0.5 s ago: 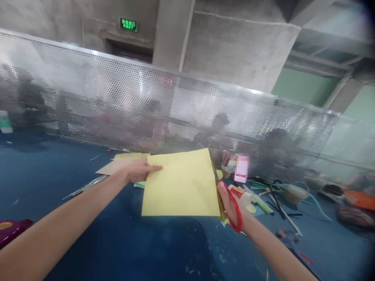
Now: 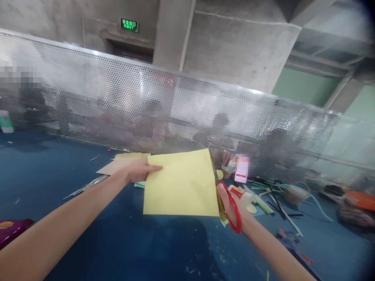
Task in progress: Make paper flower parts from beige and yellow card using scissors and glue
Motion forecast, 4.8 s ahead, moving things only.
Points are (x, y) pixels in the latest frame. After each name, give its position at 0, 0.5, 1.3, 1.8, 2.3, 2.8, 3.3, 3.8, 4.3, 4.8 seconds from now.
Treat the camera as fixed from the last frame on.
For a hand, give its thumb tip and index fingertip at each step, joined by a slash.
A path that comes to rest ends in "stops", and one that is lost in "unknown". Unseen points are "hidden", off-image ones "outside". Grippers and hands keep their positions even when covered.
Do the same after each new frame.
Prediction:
yellow card sheet: (181, 183) (182, 185) (180, 189) (165, 199) (168, 202) (179, 199) (190, 219) (195, 216) (210, 200) (208, 197)
scissors with red and yellow handles: (223, 197) (223, 197) (223, 194) (216, 207) (225, 224) stops
left hand: (162, 168)/(167, 168) (162, 170)/(168, 168) (162, 172)/(168, 171) (156, 175)/(160, 174) (161, 174)/(164, 175) (175, 177)/(182, 178) (197, 208)/(207, 196) (196, 206)/(205, 197) (197, 201)/(199, 203) (195, 190)/(197, 196)
right hand: (215, 185)/(213, 199) (214, 185)/(211, 199) (214, 183)/(212, 196) (210, 199)/(219, 210) (200, 215)/(199, 187) (201, 209)/(196, 203) (204, 206)/(201, 192) (217, 192)/(212, 194) (228, 186)/(226, 188) (228, 187)/(226, 187)

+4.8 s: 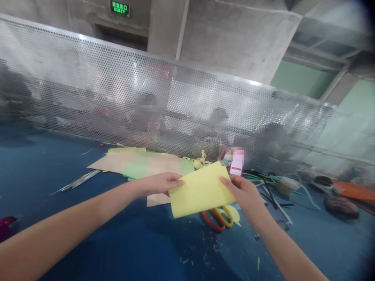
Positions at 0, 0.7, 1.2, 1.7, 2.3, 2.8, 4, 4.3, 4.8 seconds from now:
yellow card sheet: (201, 190) (203, 192) (202, 191) (212, 179) (208, 172) (207, 169) (206, 171) stops
left hand: (187, 182)/(190, 189) (188, 187)/(191, 190) (188, 185)/(190, 188) (196, 190)/(196, 175) (193, 184)/(194, 179) (192, 183)/(194, 177) (199, 193)/(200, 185) (196, 192)/(198, 186) (196, 193)/(197, 188)
right hand: (221, 179)/(220, 179) (223, 177)/(230, 188) (223, 177)/(227, 185) (235, 174)/(237, 182) (258, 168)/(233, 173) (214, 181)/(209, 181) (211, 184)/(207, 184) (210, 184)/(206, 186) (208, 186)/(204, 187)

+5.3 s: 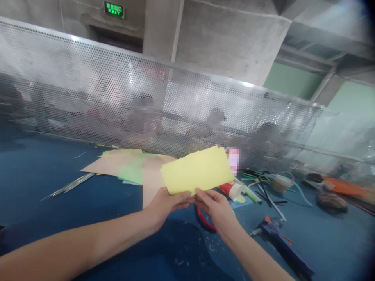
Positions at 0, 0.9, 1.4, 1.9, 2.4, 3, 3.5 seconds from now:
yellow card sheet: (196, 171) (192, 176) (192, 177) (203, 172) (199, 201) (184, 206) (190, 191)
left hand: (192, 194)/(193, 188) (189, 193)/(189, 189) (190, 196)/(187, 189) (189, 188)/(192, 186) (172, 171)/(185, 185) (186, 189)/(187, 190) (175, 175)/(177, 176)
right hand: (197, 189)/(193, 193) (215, 179)/(212, 178) (207, 184)/(205, 183) (216, 178)/(215, 177) (211, 183)/(210, 183) (195, 195)/(194, 194) (210, 185)/(206, 178)

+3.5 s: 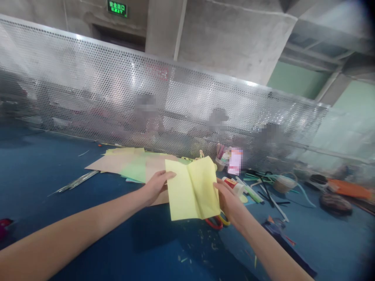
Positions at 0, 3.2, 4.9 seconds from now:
yellow card sheet: (193, 190) (149, 176) (150, 178)
scissors with red and yellow handles: (216, 221) (185, 204) (188, 205)
left hand: (178, 173)/(180, 174) (139, 157)/(154, 144) (140, 157)/(156, 143)
right hand: (213, 184)/(209, 177) (190, 204)/(193, 230) (192, 205)/(199, 224)

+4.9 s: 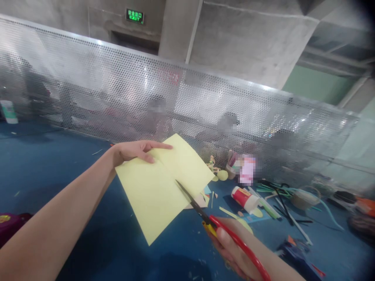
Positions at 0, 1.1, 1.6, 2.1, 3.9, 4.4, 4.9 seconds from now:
yellow card sheet: (163, 184) (172, 193) (172, 193) (172, 192) (182, 204) stops
scissors with red and yellow handles: (209, 221) hidden (209, 222) (210, 221) (215, 227) (214, 225) (213, 224)
left hand: (155, 162)/(170, 147) (161, 169)/(181, 152) (160, 168)/(180, 151) (159, 167)/(179, 149) (168, 177)/(192, 157) (167, 176)/(192, 156) (167, 173)/(190, 154)

